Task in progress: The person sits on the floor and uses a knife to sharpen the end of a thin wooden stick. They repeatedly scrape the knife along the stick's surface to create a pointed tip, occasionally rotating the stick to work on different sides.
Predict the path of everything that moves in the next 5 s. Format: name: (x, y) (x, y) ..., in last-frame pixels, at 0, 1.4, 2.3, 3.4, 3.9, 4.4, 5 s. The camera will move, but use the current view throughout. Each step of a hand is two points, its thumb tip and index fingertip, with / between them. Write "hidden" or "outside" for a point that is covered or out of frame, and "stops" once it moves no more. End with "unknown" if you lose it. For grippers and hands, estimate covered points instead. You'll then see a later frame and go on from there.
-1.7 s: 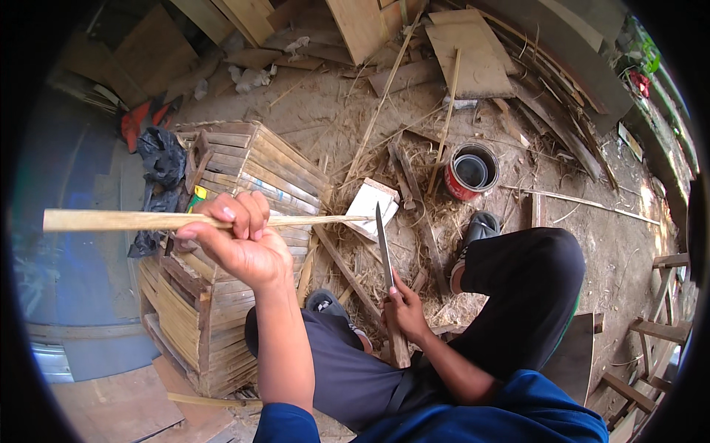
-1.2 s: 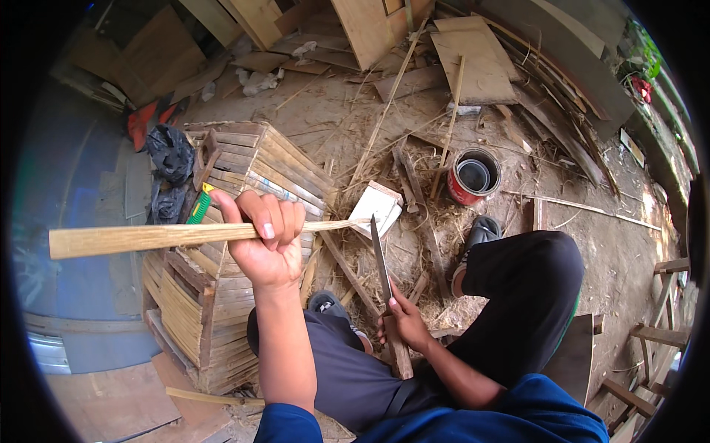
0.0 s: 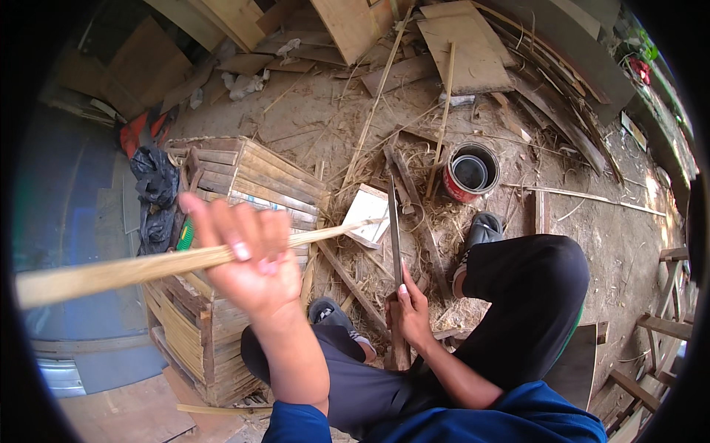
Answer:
thin wooden stick: (194, 260) (180, 247) (193, 244) (163, 261) (171, 252) (179, 262) (174, 257)
large knife with wooden handle: (398, 271) (371, 253) (398, 250) (374, 291) (376, 286) stops
left hand: (186, 212)/(233, 256) (157, 265)/(222, 247) (163, 263)/(230, 246) (165, 245)/(240, 275) (159, 266)/(226, 264) (166, 271)/(218, 268) (160, 268)/(208, 266)
right hand: (400, 290)/(401, 264) (376, 281)/(375, 250) (398, 282)/(399, 252) (377, 296)/(373, 274) (380, 298)/(377, 276) (379, 298)/(376, 272) (383, 294)/(380, 270)

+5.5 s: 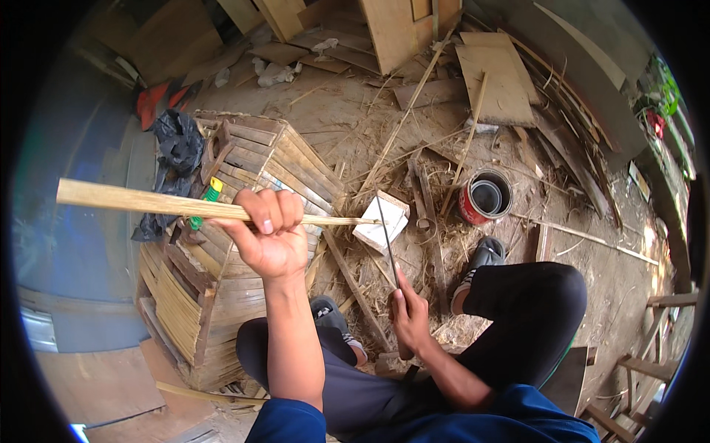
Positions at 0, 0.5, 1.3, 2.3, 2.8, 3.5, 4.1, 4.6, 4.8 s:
thin wooden stick: (216, 210) (218, 201) (198, 198) (250, 188) (259, 193) (302, 163) (356, 107) (370, 113) (369, 112)
large knife with wooden handle: (395, 275) (389, 275) (407, 261) (544, 158) (554, 165) (572, 172) (589, 155) (585, 148) (581, 142)
left hand: (205, 221)/(262, 230) (220, 219)/(280, 225) (190, 214)/(248, 212) (158, 271)/(168, 261) (144, 245)/(167, 246) (169, 212)/(196, 202) (218, 154)/(252, 123) (215, 162)/(250, 138) (206, 170)/(243, 147)
right hand: (396, 294)/(397, 270) (398, 289)/(398, 268) (402, 270)/(397, 264) (544, 119)/(526, 106) (574, 127)/(545, 111) (605, 134)/(580, 102) (612, 134)/(609, 134) (606, 138)/(601, 138) (604, 137)/(596, 135)

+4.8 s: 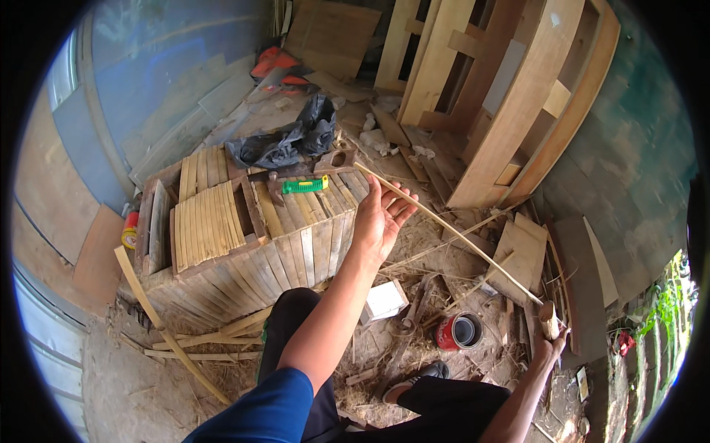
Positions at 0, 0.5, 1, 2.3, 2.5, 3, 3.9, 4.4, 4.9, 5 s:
thin wooden stick: (449, 228) (443, 227) (354, 191) (404, 241) (408, 253) (403, 240) (387, 236) (391, 237) (381, 230) (381, 231)
large knife with wooden handle: (551, 324) (530, 329) (441, 302) (453, 309) (460, 331) (356, 355) (363, 333) (357, 325) (359, 350) (365, 345)
left hand: (368, 177)/(393, 187) (351, 169)/(384, 182) (279, 86)/(374, 97) (392, 164)/(394, 203) (398, 186)/(396, 219) (369, 169)/(381, 210) (352, 165)/(363, 210) (360, 168)/(371, 211) (352, 161)/(361, 202) (351, 161)/(360, 202)
right hand: (570, 327)/(565, 323) (538, 313)/(531, 310) (433, 287)/(426, 288) (475, 281)/(470, 279) (469, 313)/(468, 303) (367, 349)/(368, 339) (361, 343)/(363, 330) (361, 337)/(367, 323) (362, 339)/(368, 330) (364, 339)/(372, 331)

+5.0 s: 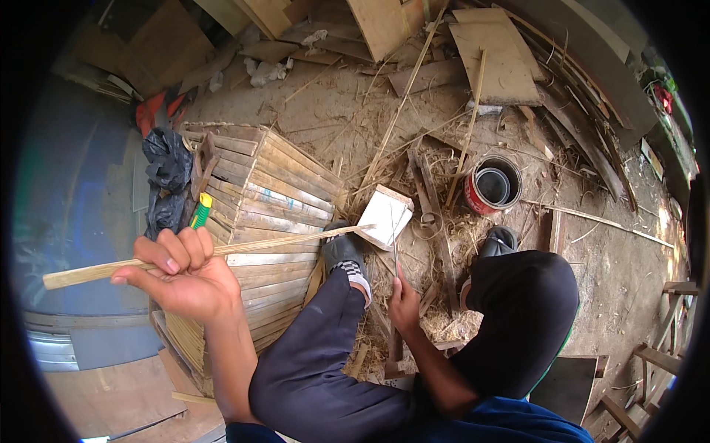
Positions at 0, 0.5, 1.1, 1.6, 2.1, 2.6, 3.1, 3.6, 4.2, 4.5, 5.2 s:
thin wooden stick: (226, 249) (220, 250) (216, 246) (222, 246) (224, 244) (221, 249) (219, 258) (148, 212) (151, 196) (172, 211) (172, 216)
large knife with wooden handle: (397, 282) (369, 277) (380, 270) (382, 275) (389, 277) (386, 276) (396, 291) (403, 293) (407, 294) (394, 298) (404, 301)
left hand: (110, 276)/(167, 269) (111, 274)/(163, 269) (114, 264)/(165, 256) (115, 255)/(171, 252) (114, 251)/(169, 248) (116, 252)/(169, 251) (120, 272)/(176, 254) (142, 236)/(206, 242) (141, 223)/(217, 231) (133, 229)/(216, 234) (135, 239)/(204, 240)
right hand: (392, 278)/(395, 261) (377, 280)/(376, 262) (380, 281)/(379, 261) (383, 282)/(382, 262) (389, 280)/(391, 263) (388, 278)/(387, 267) (388, 295)/(394, 271) (393, 309)/(392, 287) (403, 311)/(408, 281) (395, 309)/(397, 281) (400, 300)/(405, 272)

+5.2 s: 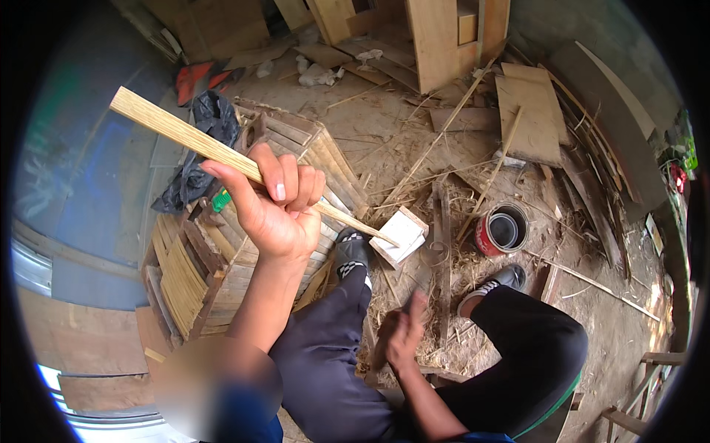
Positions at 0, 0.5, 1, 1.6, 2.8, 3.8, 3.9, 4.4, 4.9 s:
thin wooden stick: (244, 165) (209, 207) (233, 197) (259, 191) (326, 225) (318, 225) (317, 224) (315, 219) (315, 214)
large knife with wooden handle: (406, 312) (417, 285) (414, 291) (405, 299) (400, 311) (382, 298) (389, 296) (391, 297) (394, 288)
left hand: (198, 173)/(266, 197) (169, 213)/(239, 222) (185, 207)/(264, 217) (244, 195)/(308, 213) (185, 205)/(264, 223) (177, 217)/(246, 245) (178, 220)/(244, 246) (176, 211)/(248, 242) (177, 202)/(244, 228)
right hand: (402, 311)/(414, 285) (409, 301)/(422, 274) (397, 309)/(403, 282) (401, 310)/(408, 283) (400, 311)/(406, 284) (384, 310)/(386, 283) (386, 307)/(390, 281) (391, 293)/(398, 269) (394, 292)/(403, 269)

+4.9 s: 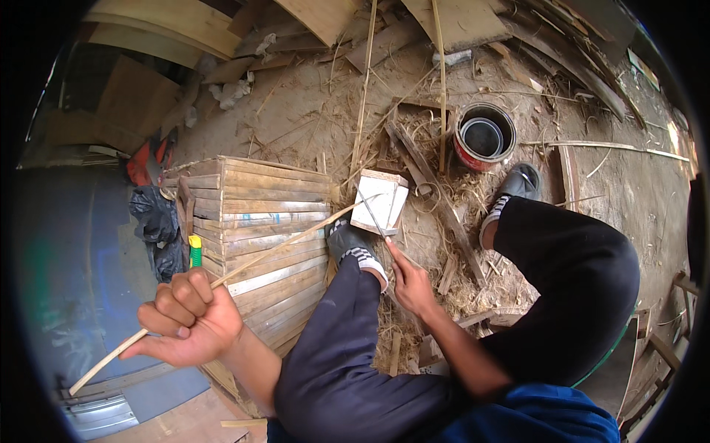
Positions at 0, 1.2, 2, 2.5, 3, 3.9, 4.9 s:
thin wooden stick: (227, 276) (162, 290) (223, 70) (207, 47) (236, 9) (232, 72) (205, 117)
large knife with wooden handle: (397, 260) (669, 286) (591, 53) (625, 57) (650, 77) (643, 84) (638, 90)
left hand: (119, 352)/(175, 332) (112, 346)/(134, 331) (97, 223)/(98, 213) (91, 196)/(101, 188) (94, 141)/(112, 112) (422, 5)/outside (414, 33)/(334, 54)
right hand: (400, 263)/(396, 236) (655, 292)/(657, 200) (596, 3)/outside unknown

